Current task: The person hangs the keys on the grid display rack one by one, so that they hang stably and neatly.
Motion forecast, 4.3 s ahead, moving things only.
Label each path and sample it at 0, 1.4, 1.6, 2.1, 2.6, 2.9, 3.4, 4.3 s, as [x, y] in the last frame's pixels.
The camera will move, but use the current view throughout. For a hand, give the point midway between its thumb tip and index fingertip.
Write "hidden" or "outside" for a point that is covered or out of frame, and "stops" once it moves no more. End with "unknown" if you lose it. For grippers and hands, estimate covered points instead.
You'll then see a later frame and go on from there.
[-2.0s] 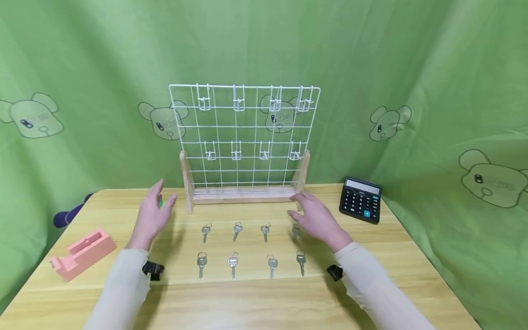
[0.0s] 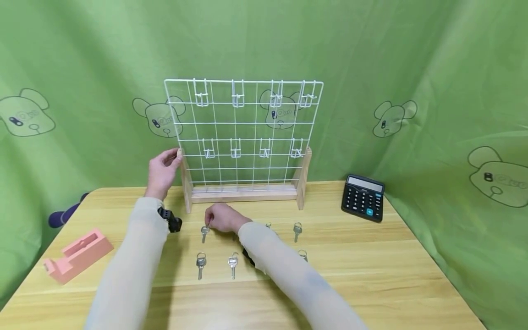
silver key with ring: [205, 233] [208, 203] [208, 199] [205, 180] [206, 156] [204, 144] [201, 131] [197, 108]
right hand: [223, 223] [222, 195] [221, 189] [220, 168] [221, 143] [221, 132] [218, 118] [216, 98]

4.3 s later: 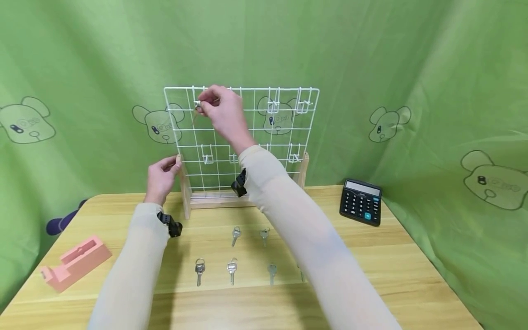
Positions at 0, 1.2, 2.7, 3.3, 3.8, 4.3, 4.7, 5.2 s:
silver key with ring: [236, 236] [236, 236] [236, 235] [236, 236] [236, 237] [237, 233] [236, 227] [237, 215]
right hand: [214, 104] [242, 177] [248, 227] [250, 228] [250, 226] [250, 221] [250, 215] [250, 209]

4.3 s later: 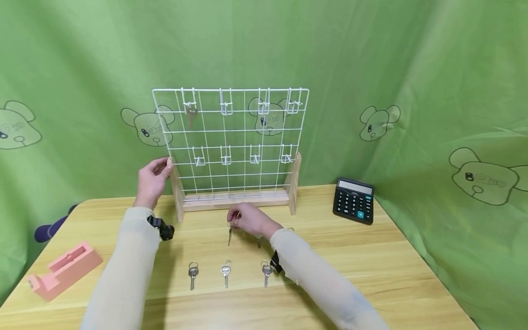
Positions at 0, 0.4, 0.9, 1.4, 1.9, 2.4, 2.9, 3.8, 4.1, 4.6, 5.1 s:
silver key with ring: [230, 235] [229, 229] [229, 217] [226, 210] [227, 194] [229, 182] [227, 167] [229, 147] [226, 135] [227, 117] [229, 119]
right hand: [243, 222] [243, 216] [243, 210] [240, 201] [241, 184] [242, 171] [242, 156] [242, 132] [241, 121] [243, 105] [244, 107]

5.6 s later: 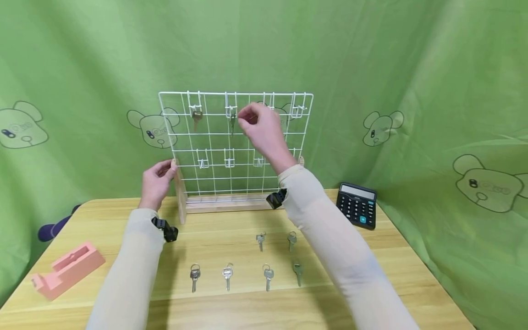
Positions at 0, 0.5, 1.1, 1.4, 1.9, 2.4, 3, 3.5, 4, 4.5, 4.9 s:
silver key with ring: [260, 241] [260, 241] [260, 241] [260, 241] [260, 241] [260, 241] [260, 239] [261, 241] [260, 234] [264, 218] [263, 207]
right hand: [252, 120] [253, 151] [267, 177] [271, 192] [277, 218] [277, 230] [277, 230] [276, 230] [274, 223] [277, 209] [278, 196]

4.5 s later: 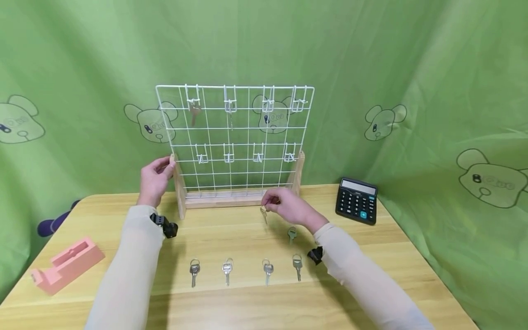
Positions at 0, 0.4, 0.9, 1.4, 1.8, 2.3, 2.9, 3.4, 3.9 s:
silver key with ring: [264, 214] [263, 203] [265, 187] [268, 175] [270, 165] [271, 149] [273, 129] [270, 119] [267, 116]
right hand: [277, 205] [278, 192] [280, 177] [282, 164] [284, 153] [285, 136] [289, 113] [290, 105] [289, 111]

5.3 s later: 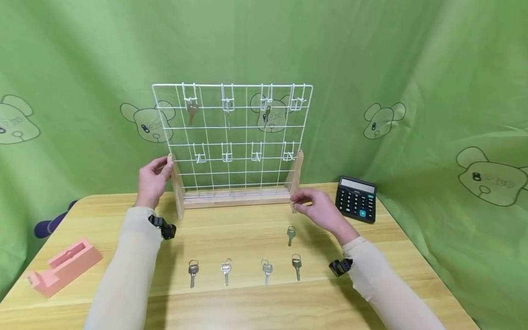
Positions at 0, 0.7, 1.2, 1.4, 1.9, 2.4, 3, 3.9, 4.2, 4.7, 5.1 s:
silver key with ring: [290, 235] [291, 235] [291, 235] [291, 236] [292, 237] [292, 234] [288, 227] [291, 209] [291, 197] [297, 175] [300, 155]
right hand: [305, 202] [305, 226] [303, 228] [304, 228] [305, 226] [303, 222] [303, 217] [305, 200] [306, 187] [313, 167] [315, 148]

